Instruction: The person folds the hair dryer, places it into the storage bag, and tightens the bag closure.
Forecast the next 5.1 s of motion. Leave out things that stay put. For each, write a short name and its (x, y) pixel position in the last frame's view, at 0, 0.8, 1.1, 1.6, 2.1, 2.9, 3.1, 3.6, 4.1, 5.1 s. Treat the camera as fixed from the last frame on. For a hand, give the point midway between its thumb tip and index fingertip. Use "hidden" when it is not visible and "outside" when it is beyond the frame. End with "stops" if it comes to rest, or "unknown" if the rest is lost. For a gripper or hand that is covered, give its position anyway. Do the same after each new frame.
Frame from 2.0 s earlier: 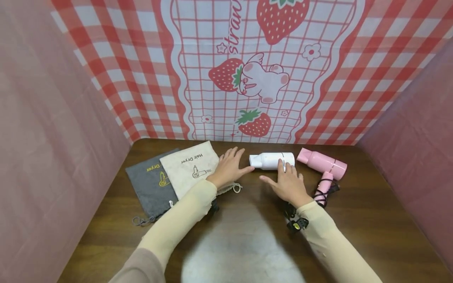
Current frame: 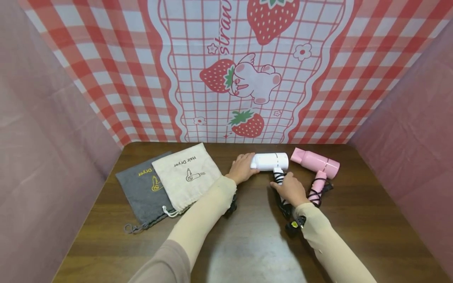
white folding hair dryer: (273, 163) (273, 163) (273, 163) (270, 162) (266, 162) (257, 163) (255, 162) (250, 164) (244, 168) (233, 179)
left hand: (261, 160) (261, 162) (260, 162) (257, 162) (253, 163) (245, 166) (242, 167) (237, 170) stops
right hand: (283, 181) (283, 184) (283, 183) (281, 181) (279, 180) (273, 181) (270, 181) (267, 183) (264, 186) (255, 192)

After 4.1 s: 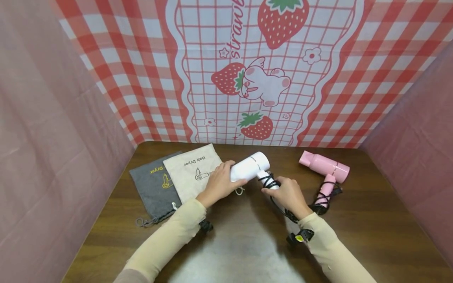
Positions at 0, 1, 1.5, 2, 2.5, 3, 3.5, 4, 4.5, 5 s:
white folding hair dryer: (252, 167) (241, 178) (235, 182) (234, 183) (233, 183) (233, 182) (234, 182) stops
left hand: (244, 170) (243, 168) (243, 171) (242, 174) (241, 173) (240, 169) (240, 167) (239, 163) (236, 161) (236, 161)
right hand: (272, 187) (262, 193) (258, 195) (257, 195) (260, 190) (258, 197) (256, 195) (256, 188) (255, 184) (255, 181)

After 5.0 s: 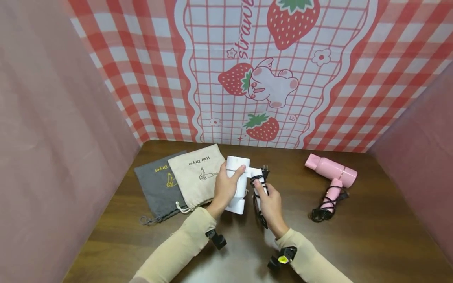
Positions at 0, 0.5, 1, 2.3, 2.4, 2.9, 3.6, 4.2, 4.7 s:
white folding hair dryer: (241, 182) (244, 186) (246, 187) (243, 184) (242, 183) (243, 184) (249, 183) (253, 182) (257, 183)
left hand: (241, 162) (241, 166) (243, 167) (238, 165) (237, 165) (236, 166) (239, 167) (236, 169) (229, 176)
right hand: (260, 183) (261, 183) (262, 184) (259, 181) (259, 181) (261, 180) (266, 179) (272, 178) (276, 178)

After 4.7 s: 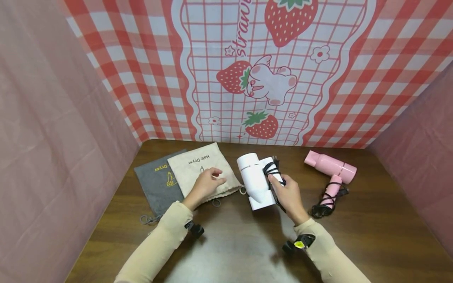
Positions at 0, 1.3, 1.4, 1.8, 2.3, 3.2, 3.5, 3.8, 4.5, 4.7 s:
white folding hair dryer: (256, 181) (259, 182) (259, 182) (259, 183) (259, 184) (255, 189) (252, 192) (248, 196) (245, 202) (245, 203)
left hand: (228, 175) (218, 195) (218, 195) (220, 194) (220, 181) (229, 165) (232, 163) (235, 163) (236, 172) (239, 173)
right hand: (275, 176) (278, 178) (278, 178) (279, 179) (278, 180) (272, 183) (268, 185) (264, 189) (260, 194) (259, 195)

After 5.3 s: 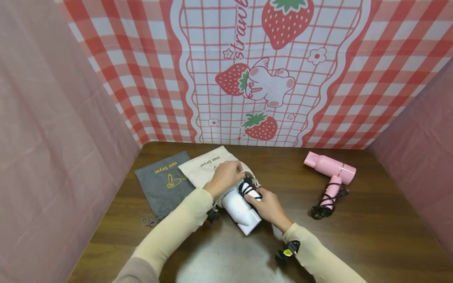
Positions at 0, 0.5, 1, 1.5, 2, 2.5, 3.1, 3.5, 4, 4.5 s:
white folding hair dryer: (241, 204) (240, 203) (242, 201) (243, 200) (240, 194) (234, 195) hidden hidden hidden hidden
cream drawstring storage bag: (215, 171) (219, 172) (219, 174) (219, 173) (219, 172) (219, 171) (224, 174) stops
left hand: (247, 173) (244, 179) (235, 183) (236, 181) (238, 179) (241, 178) (246, 186) stops
right hand: (253, 196) (254, 195) (258, 199) (261, 200) (259, 193) (248, 185) (244, 183) (244, 186) (248, 195) (259, 188)

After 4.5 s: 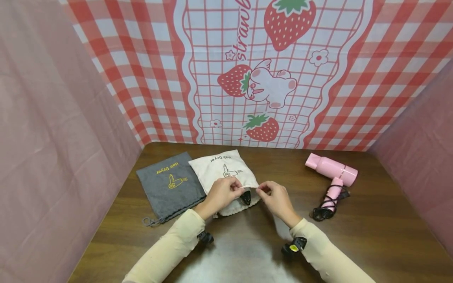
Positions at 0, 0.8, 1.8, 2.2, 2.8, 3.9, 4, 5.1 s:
white folding hair dryer: hidden hidden (235, 198) (235, 198) (235, 198) (233, 195) (233, 194) (237, 174)
cream drawstring storage bag: (226, 177) (226, 177) (226, 177) (226, 178) (227, 178) (228, 176) (228, 176) (236, 173)
left hand: (246, 189) (246, 188) (232, 190) (226, 196) (218, 204) (220, 193) (219, 192) (215, 172)
right hand: (261, 189) (253, 185) (262, 183) (265, 184) (263, 185) (264, 193) (264, 192) (270, 172)

